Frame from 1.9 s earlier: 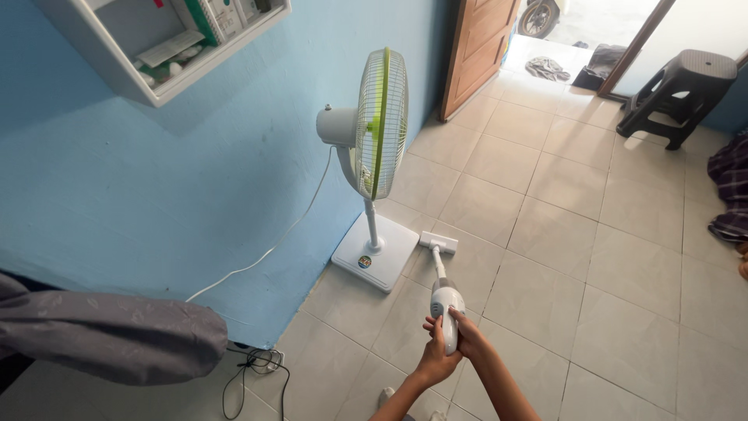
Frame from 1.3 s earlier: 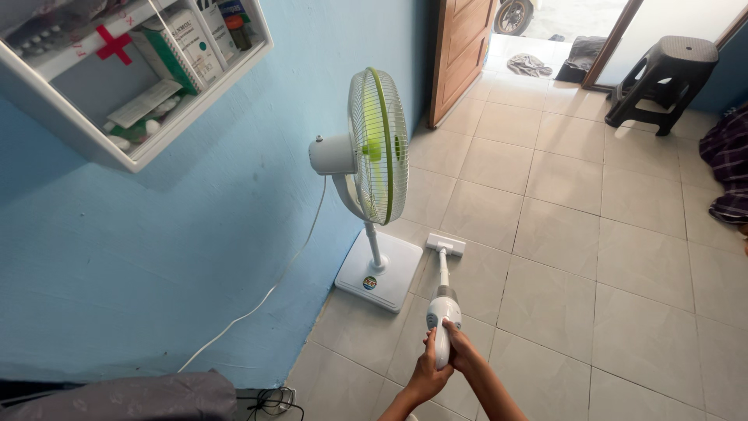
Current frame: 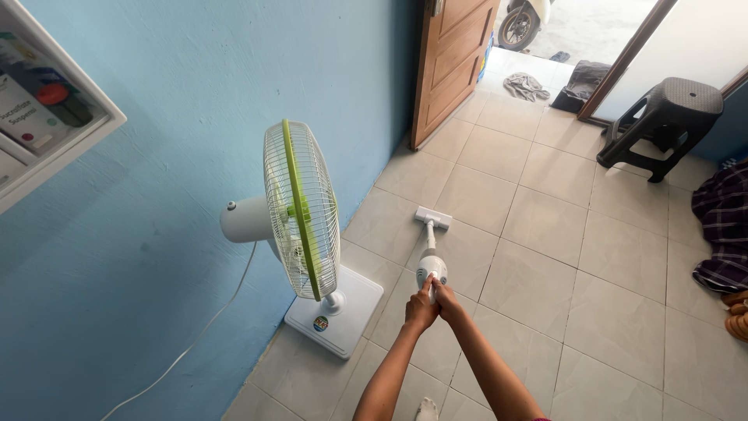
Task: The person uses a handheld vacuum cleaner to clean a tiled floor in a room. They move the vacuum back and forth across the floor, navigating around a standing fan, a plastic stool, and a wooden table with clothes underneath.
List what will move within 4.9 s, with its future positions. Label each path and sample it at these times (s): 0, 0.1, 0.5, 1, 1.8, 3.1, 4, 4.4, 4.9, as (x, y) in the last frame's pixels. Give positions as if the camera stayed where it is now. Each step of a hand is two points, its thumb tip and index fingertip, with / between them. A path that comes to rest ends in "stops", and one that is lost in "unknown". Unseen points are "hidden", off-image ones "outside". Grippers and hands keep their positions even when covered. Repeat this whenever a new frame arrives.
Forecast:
white handheld stick vacuum cleaner: (431, 262) (432, 264) (417, 307) (407, 318) (441, 206) (411, 242) (417, 165) (411, 200) (410, 162)
left hand: (441, 298)/(431, 270) (442, 300)/(432, 273) (428, 359)/(411, 319) (415, 376)/(400, 330) (456, 237)/(426, 213) (428, 280)/(406, 253) (432, 191)/(414, 173) (427, 231)/(406, 210) (423, 186)/(407, 168)
right hand: (432, 271)/(426, 281) (434, 274)/(426, 284) (419, 322)/(412, 332) (410, 337)/(401, 346) (443, 209)/(436, 224) (417, 255)/(414, 264) (421, 172)/(418, 183) (415, 215)/(410, 229) (411, 165)/(406, 179)

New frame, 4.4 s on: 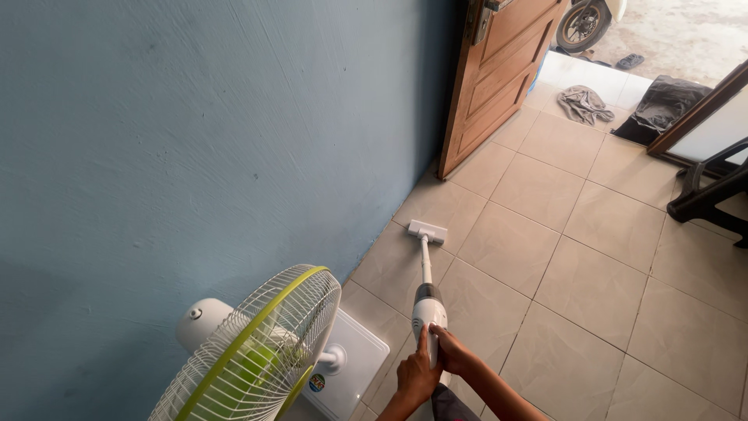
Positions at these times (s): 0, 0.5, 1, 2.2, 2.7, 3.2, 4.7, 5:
white handheld stick vacuum cleaner: (428, 303) (432, 247) (425, 288) (416, 295) (399, 336) (422, 290) (478, 150) (471, 145)
left hand: (443, 359)/(419, 322) (444, 284)/(427, 255) (439, 336)/(418, 302) (429, 348)/(405, 315) (407, 399)/(384, 359) (419, 345)/(406, 307) (471, 177)/(467, 153) (463, 168)/(462, 143)
right hand: (431, 321)/(424, 332) (432, 251)/(426, 262) (427, 302)/(416, 315) (416, 309)/(412, 320) (393, 354)/(392, 363) (416, 303)/(415, 310) (473, 155)/(462, 167) (467, 156)/(459, 168)

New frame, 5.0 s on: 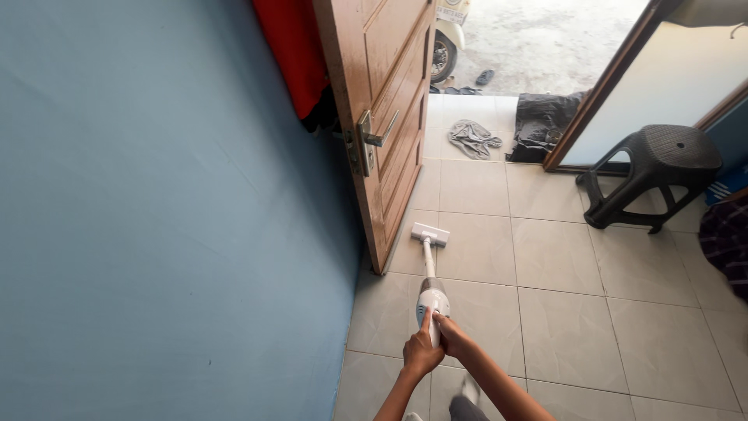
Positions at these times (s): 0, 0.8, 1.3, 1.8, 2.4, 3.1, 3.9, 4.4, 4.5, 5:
white handheld stick vacuum cleaner: (432, 296) (450, 204) (460, 181) (447, 232) (431, 271) (481, 168) (460, 234) (462, 251) (467, 242) (501, 177)
left hand: (442, 343)/(424, 304) (457, 237)/(441, 212) (473, 210)/(454, 188) (455, 271)/(438, 241) (429, 317)/(418, 283) (494, 191)/(475, 172) (459, 275)/(448, 245) (461, 292)/(450, 260) (465, 282)/(457, 251) (509, 203)/(494, 181)
right hand: (433, 308)/(426, 318) (448, 213)/(439, 225) (461, 189)/(453, 201) (447, 243)/(438, 255) (424, 285)/(419, 297) (479, 177)/(471, 190) (457, 244)/(445, 255) (460, 265)/(446, 275) (466, 254)/(453, 264) (499, 184)/(486, 196)

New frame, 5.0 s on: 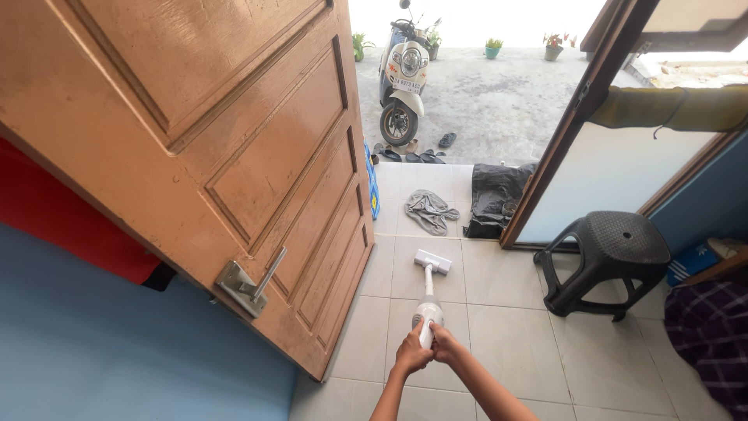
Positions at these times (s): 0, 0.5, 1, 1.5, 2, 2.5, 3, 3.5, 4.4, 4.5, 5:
white handheld stick vacuum cleaner: (429, 309) (424, 332) outside (432, 405) (489, 315) (495, 330) outside outside (562, 329) (563, 331) (576, 408)
left hand: (433, 351)/(420, 315) (418, 383)/(411, 340) outside outside/(407, 412) (497, 359)/(474, 321) (504, 379)/(480, 337) outside outside (589, 384)/(554, 340) (593, 387)/(557, 344) outside
right hand: (428, 316)/(416, 326) (419, 339)/(403, 353) outside (423, 416)/outside (486, 324)/(475, 335) (494, 340)/(480, 353) outside outside (562, 341)/(546, 353) (564, 344)/(546, 355) (573, 420)/outside

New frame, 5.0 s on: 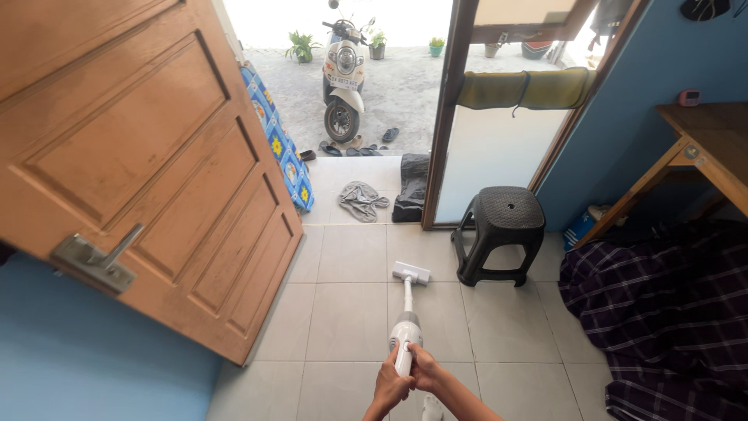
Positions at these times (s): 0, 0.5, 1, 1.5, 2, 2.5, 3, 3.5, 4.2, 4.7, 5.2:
white handheld stick vacuum cleaner: (407, 327) (395, 384) (425, 328) (451, 277) (453, 314) outside outside (538, 403) (582, 419) outside outside
left hand: (410, 384)/(395, 341) outside/(384, 398) (430, 385)/(415, 342) (465, 318)/(444, 288) (466, 362)/(443, 326) outside outside outside/(532, 419) outside outside outside
right hand: (407, 339)/(393, 355) (397, 397)/(380, 412) (424, 340)/(409, 355) (452, 287)/(441, 299) (454, 324)/(443, 336) outside outside (534, 415)/outside outside outside outside

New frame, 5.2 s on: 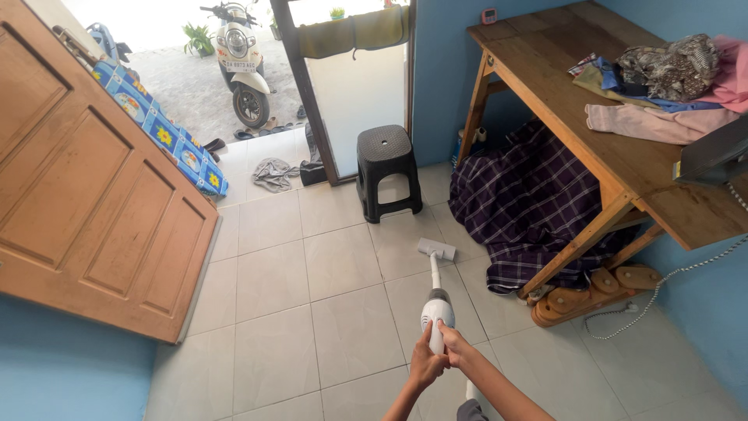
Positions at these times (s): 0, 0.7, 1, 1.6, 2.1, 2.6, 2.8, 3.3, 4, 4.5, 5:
white handheld stick vacuum cleaner: (438, 306) (484, 243) (491, 230) (483, 190) (475, 173) (475, 173) (474, 168) (467, 150) (473, 170) (472, 169) (470, 154)
left hand: (445, 361)/(429, 319) (505, 282)/(480, 255) (513, 268)/(486, 242) (510, 223)/(480, 202) (500, 199)/(472, 183) (503, 191)/(473, 182) (501, 187)/(473, 179) (491, 167)/(465, 160) (505, 188)/(473, 182) (500, 189)/(470, 181) (498, 167)/(469, 163)
right hand: (438, 314)/(426, 329) (486, 249)/(474, 264) (494, 235)/(483, 252) (491, 195)/(480, 211) (483, 178)/(474, 194) (481, 182)/(480, 202) (479, 174)/(480, 193) (471, 155)/(470, 172) (481, 181)/(477, 195) (478, 178)/(474, 193) (474, 158)/(472, 174)

